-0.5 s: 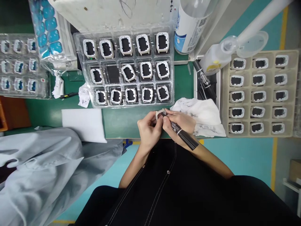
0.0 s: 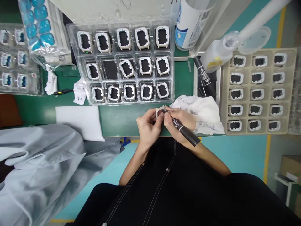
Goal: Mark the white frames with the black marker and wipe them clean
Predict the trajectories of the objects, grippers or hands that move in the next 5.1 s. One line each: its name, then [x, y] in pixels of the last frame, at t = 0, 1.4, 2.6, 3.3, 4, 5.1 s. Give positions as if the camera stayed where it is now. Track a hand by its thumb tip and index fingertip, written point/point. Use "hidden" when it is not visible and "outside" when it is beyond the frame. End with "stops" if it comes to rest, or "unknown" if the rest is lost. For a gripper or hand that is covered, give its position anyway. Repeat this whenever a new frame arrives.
black marker: [185, 131] [186, 129] [188, 138] [186, 130] [190, 132] [185, 129]
right hand: [163, 114]/[161, 119] [165, 114]/[165, 118] [161, 126]/[163, 127] [164, 118]/[166, 119] [166, 119]/[169, 118] [163, 115]/[164, 117]

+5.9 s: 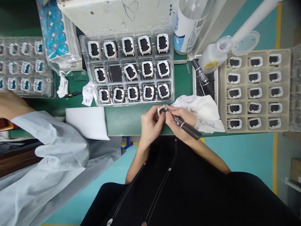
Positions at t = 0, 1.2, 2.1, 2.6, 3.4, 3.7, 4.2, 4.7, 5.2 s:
white watch frame: [162, 110] [117, 75] stops
white watch frame: [131, 72] [131, 72] [131, 70] [130, 88] [163, 110] stops
black marker: [186, 127] [196, 129] [195, 129] [196, 129] [192, 131] [190, 129] [190, 129] [187, 130] [190, 126]
left hand: [164, 112]/[166, 110] [124, 79]/[107, 73] [135, 76]/[128, 69] [140, 85]/[131, 92] [170, 112]/[170, 110] [169, 113]/[170, 110] [169, 113]/[170, 110] [167, 113]/[170, 111] [168, 112]/[168, 115]
right hand: [166, 113]/[166, 117] [175, 114]/[179, 116] [176, 113]/[179, 114] [178, 114]/[179, 115] [170, 115]/[171, 116] [170, 114]/[170, 117] [170, 113]/[171, 117] [168, 114]/[167, 117] [170, 112]/[171, 117]

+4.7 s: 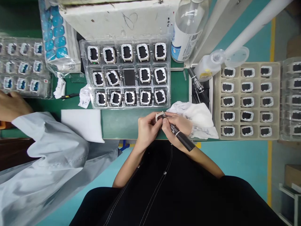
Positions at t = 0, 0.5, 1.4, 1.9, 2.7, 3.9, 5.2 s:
black marker: [181, 136] [184, 132] [181, 134] [182, 134] [184, 138] [182, 138] [187, 135]
left hand: [163, 118]/[165, 116] [164, 117]/[164, 120] [163, 117]/[161, 123] [167, 118]/[161, 122] [168, 122]/[160, 124] [168, 119]/[163, 119] [169, 117]/[162, 119]
right hand: [163, 120]/[162, 123] [165, 118]/[165, 123] [163, 118]/[163, 122] [164, 119]/[164, 124] [164, 122]/[164, 125] [162, 123]/[163, 125] [167, 121]/[171, 121]

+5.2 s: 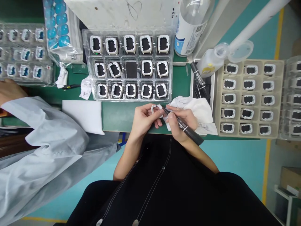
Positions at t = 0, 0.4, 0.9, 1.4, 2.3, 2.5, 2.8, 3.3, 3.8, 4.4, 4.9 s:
white watch frame: [157, 110] [157, 110] [156, 115] [152, 122] [161, 119] [160, 118] [164, 119] [168, 120] [165, 126] [173, 142] [174, 150]
black marker: [186, 129] [186, 129] [187, 128] [186, 129] [223, 140] [194, 139] [194, 145] [205, 129] [192, 146] [219, 149] [205, 151]
stained white cloth: [197, 112] [197, 112] [197, 112] [197, 112] [197, 112] [188, 113] [190, 113] [189, 113] [191, 116] [192, 123] [190, 123]
left hand: [169, 110]/[162, 113] [170, 110]/[163, 114] [167, 114]/[162, 117] [166, 121]/[159, 126] [169, 120]/[166, 118] [167, 119]/[166, 117] [174, 119]/[170, 118] [177, 121]/[174, 119] [175, 127]/[171, 123] [181, 149]/[182, 145] [182, 155]/[187, 151]
right hand: [168, 114]/[171, 115] [166, 115]/[170, 114] [172, 115]/[176, 113] [170, 115]/[175, 113] [219, 129]/[219, 124] [182, 128]/[186, 129] [186, 130]/[186, 131] [201, 121]/[202, 116] [182, 135]/[190, 139] [207, 137]/[215, 133] [191, 142]/[199, 141]

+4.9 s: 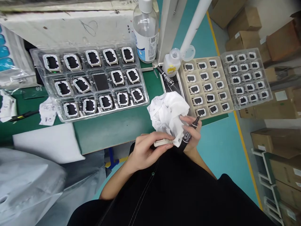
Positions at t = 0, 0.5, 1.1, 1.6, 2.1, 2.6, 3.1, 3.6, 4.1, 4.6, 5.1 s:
white watch frame: [163, 143] [155, 131] [166, 135] [157, 122] [154, 122] [155, 124] [155, 123] [156, 123] [155, 122] [155, 121] [152, 120]
black marker: [189, 135] [194, 134] [203, 125] [202, 79] [185, 62] [192, 60] [190, 63] [192, 63] [195, 61] [192, 61] [198, 71]
stained white cloth: [169, 115] [170, 114] [172, 112] [173, 96] [166, 92] [165, 91] [164, 92] [164, 91] [166, 92] [165, 93] [165, 96]
left hand: [171, 144]/[173, 138] [163, 133]/[162, 128] [175, 136]/[176, 132] [162, 122]/[163, 121] [159, 121]/[161, 120] [160, 122]/[162, 122] [160, 122]/[162, 122] [160, 122]/[162, 123] [160, 121]/[162, 122] [159, 121]/[161, 121] [158, 119]/[159, 119]
right hand: [177, 132]/[181, 128] [182, 130]/[186, 124] [191, 120]/[196, 116] [199, 65]/[200, 68] [180, 54]/[183, 54] [181, 62]/[191, 50] [180, 62]/[189, 52] [181, 62]/[190, 52] [184, 62]/[192, 52] [182, 62]/[190, 51] [191, 60]/[194, 56]

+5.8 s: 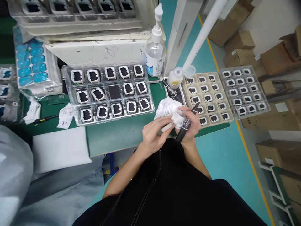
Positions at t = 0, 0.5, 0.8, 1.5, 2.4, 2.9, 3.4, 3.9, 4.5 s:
white watch frame: [167, 127] [172, 128] [174, 129] [165, 122] [162, 121] [163, 120] [162, 120] [159, 121] [165, 125]
black marker: [186, 124] [197, 126] [204, 123] [199, 130] [187, 133] [182, 134] [183, 132] [200, 130] [205, 126]
stained white cloth: [169, 111] [173, 112] [174, 113] [175, 117] [172, 117] [170, 117] [170, 117] [172, 119] [175, 122]
left hand: [173, 125]/[174, 123] [177, 128]/[179, 124] [180, 131]/[181, 126] [175, 121]/[170, 122] [174, 120]/[168, 121] [164, 123]/[168, 118] [166, 122]/[167, 120] [169, 120]/[165, 123] [178, 125]/[172, 129]
right hand: [174, 120]/[183, 112] [186, 117]/[193, 118] [196, 109]/[200, 114] [184, 117]/[187, 118] unknown

